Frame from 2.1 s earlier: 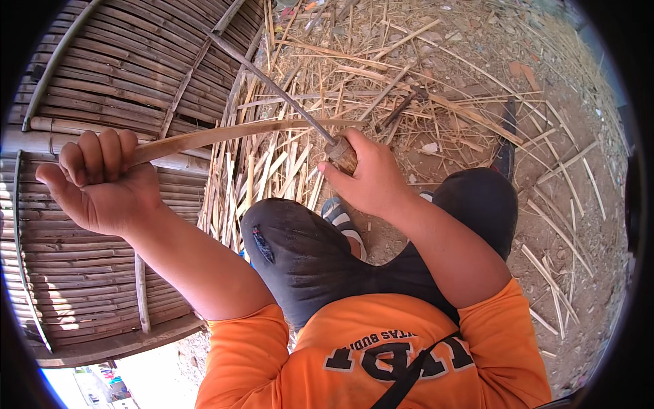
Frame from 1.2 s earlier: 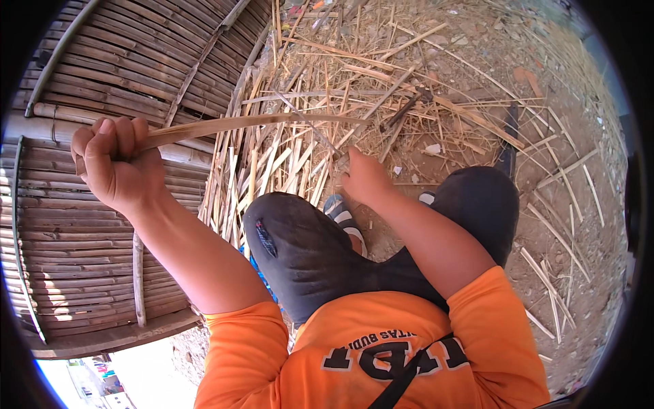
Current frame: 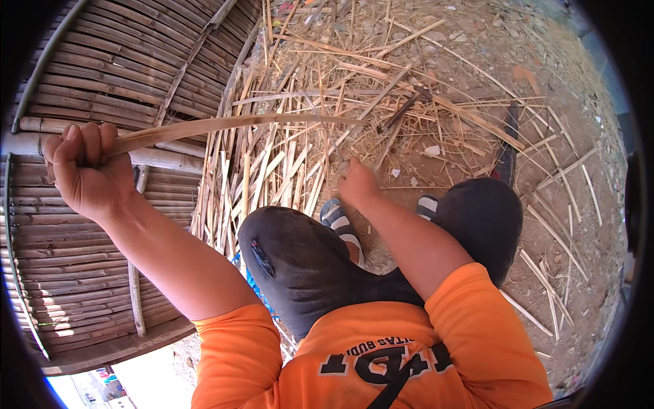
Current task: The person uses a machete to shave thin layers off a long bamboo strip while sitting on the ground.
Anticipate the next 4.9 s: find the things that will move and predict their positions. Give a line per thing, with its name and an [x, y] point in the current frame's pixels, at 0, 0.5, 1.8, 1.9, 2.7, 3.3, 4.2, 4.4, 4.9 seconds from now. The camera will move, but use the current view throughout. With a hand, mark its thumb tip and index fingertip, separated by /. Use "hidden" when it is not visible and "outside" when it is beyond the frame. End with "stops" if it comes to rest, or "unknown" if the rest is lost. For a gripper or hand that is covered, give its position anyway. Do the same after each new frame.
long bamboo strip: [217, 124] [223, 123] [216, 138] [216, 137] [217, 139] [218, 140] [222, 147] [224, 145] [218, 158]
machete with wooden handle: [335, 143] [277, 107] [269, 134] [288, 131] [332, 141] [311, 132] [248, 146] [314, 141] [265, 147]
left hand: [77, 131]/[71, 172] [67, 154]/[63, 181] [72, 186]/[71, 207] [73, 185]/[71, 206] [77, 178]/[76, 204] [80, 167]/[81, 198] [77, 180]/[80, 213] [81, 171]/[85, 204] [52, 189]/[57, 224]
right hand: [342, 179]/[351, 165] [300, 158]/[309, 142] [314, 174]/[319, 156] [322, 174]/[329, 157] [340, 169]/[348, 158] [335, 170]/[338, 158] [302, 176]/[307, 159] [334, 177]/[337, 165] [314, 183]/[318, 168]

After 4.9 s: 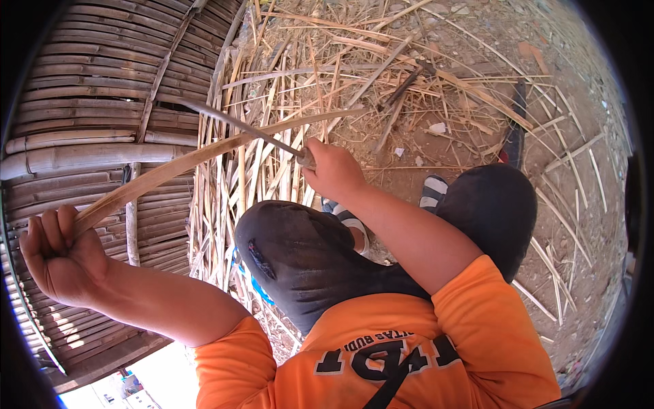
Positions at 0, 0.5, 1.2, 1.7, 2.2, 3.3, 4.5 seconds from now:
long bamboo strip: [202, 154] [196, 146] [202, 141] [203, 142] [204, 143] [204, 143] [208, 140]
machete with wooden handle: [257, 133] [246, 140] [292, 124] [251, 137] [260, 133] [336, 139] [352, 137]
left hand: [32, 224]/[45, 258] [34, 213]/[43, 240] [35, 217]/[43, 243] [36, 218]/[45, 241] [43, 205]/[50, 232] [42, 208]/[50, 235] [38, 210]/[46, 236]
right hand: [313, 169]/[317, 152] [309, 163]/[311, 145] [330, 162]/[334, 148] [306, 165]/[308, 147] [310, 166]/[312, 150] [351, 159]/[354, 149] [359, 159]/[360, 149]

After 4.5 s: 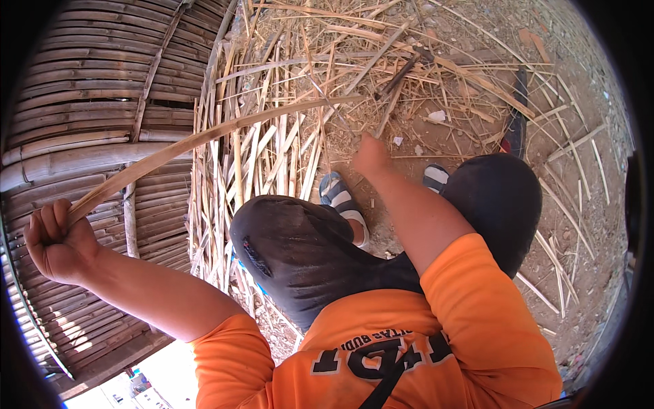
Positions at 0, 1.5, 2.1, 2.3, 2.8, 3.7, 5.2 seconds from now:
long bamboo strip: [198, 139] [199, 139] [201, 138] [203, 135] [203, 135] [190, 130] [168, 84]
machete with wooden handle: [347, 128] [330, 122] [342, 131] [273, 117] [309, 112] [339, 126] [318, 55]
left hand: [35, 224]/[45, 248] [39, 211]/[45, 236] [37, 213]/[44, 238] [33, 215]/[41, 241] [40, 227]/[47, 248] [29, 210]/[40, 237] [32, 95]/[26, 118]
right hand: [354, 150]/[355, 140] [348, 152]/[352, 140] [354, 154]/[359, 144] [322, 148]/[325, 136] [339, 150]/[344, 138] [347, 159]/[348, 164] [348, 91]/[360, 80]

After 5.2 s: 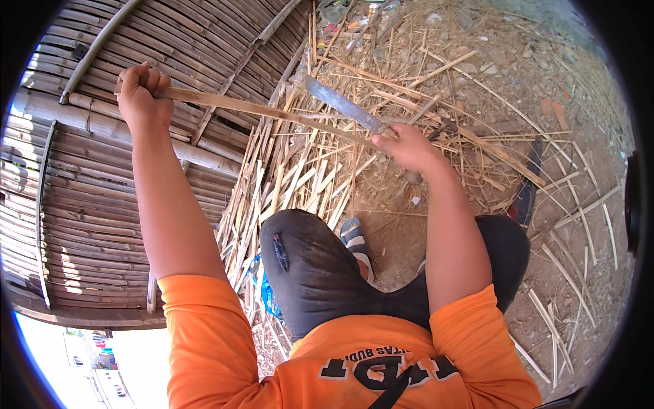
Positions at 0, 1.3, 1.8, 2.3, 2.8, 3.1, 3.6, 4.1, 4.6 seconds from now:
long bamboo strip: [250, 107] [246, 98] [249, 106] [249, 104] [246, 108] [249, 104] [254, 102] [256, 101] [266, 113]
machete with wooden handle: [358, 115] [282, 121] [290, 111] [320, 124] [341, 131] [313, 121] [312, 124] [320, 134] [327, 138]
left hand: [146, 64]/[138, 78] [153, 45]/[134, 69] [145, 61]/[129, 88] [146, 61]/[131, 87] [133, 60]/[131, 88] [93, 83]/[127, 77] [116, 71]/[128, 66] [115, 65]/[128, 63] [108, 84]/[116, 100]
right hand: [374, 145]/[386, 139] [297, 170]/[309, 174] [314, 165]/[325, 148] [339, 166]/[349, 151] [355, 169]/[364, 160] [331, 168]/[343, 160] [327, 168]/[339, 161] [338, 180]/[347, 172] [343, 183]/[353, 174]

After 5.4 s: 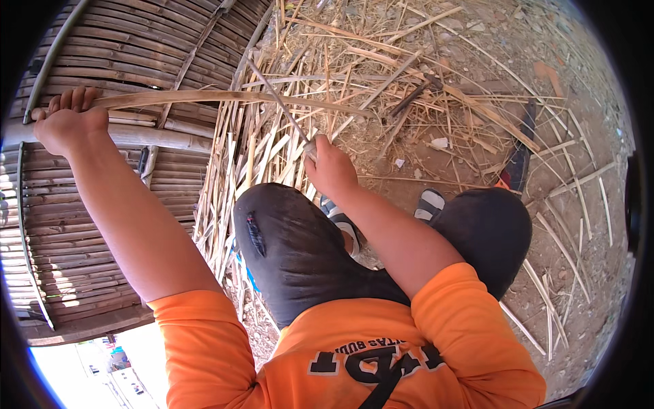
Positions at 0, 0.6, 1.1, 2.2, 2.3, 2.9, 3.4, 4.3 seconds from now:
long bamboo strip: [215, 95] [217, 96] [216, 102] [227, 91] [229, 92] [222, 88] [220, 89] [219, 102]
machete with wooden handle: [287, 110] [279, 114] [283, 112] [344, 140] [346, 140] [354, 125] [319, 114] [323, 108]
left hand: [52, 110]/[59, 109] [47, 111]/[56, 120] [46, 134]/[56, 145] [49, 96]/[56, 105] [49, 94]/[55, 102] [39, 99]/[48, 110] [44, 99]/[53, 110] [44, 139]/[54, 154]
right hand: [315, 159]/[325, 148] [310, 159]/[319, 145] [312, 150]/[320, 134] [342, 165]/[351, 157] [348, 166]/[357, 158] [348, 159]/[358, 151] [328, 158]/[337, 148] [332, 149]/[339, 140]

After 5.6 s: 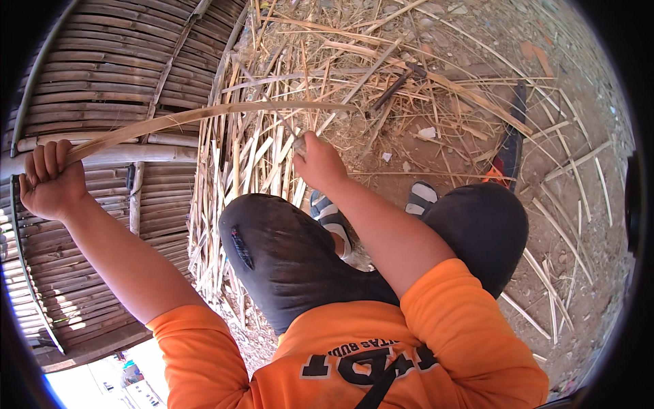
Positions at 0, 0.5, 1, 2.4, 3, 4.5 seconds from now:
long bamboo strip: [196, 115] [189, 117] [187, 115] [170, 115] [181, 120] [121, 179]
machete with wooden handle: [284, 118] [319, 110] [292, 113] [260, 102] [300, 115] [346, 81]
left hand: [27, 174]/[36, 183] [22, 186]/[34, 199] [21, 182]/[34, 194] [18, 170]/[33, 179] [27, 181]/[41, 190] [92, 353]/[99, 351]
right hand: [299, 156]/[305, 145] [325, 154]/[333, 144] [288, 144]/[293, 145] [265, 153]/[273, 148] [312, 155]/[321, 143] [339, 119]/[348, 119]

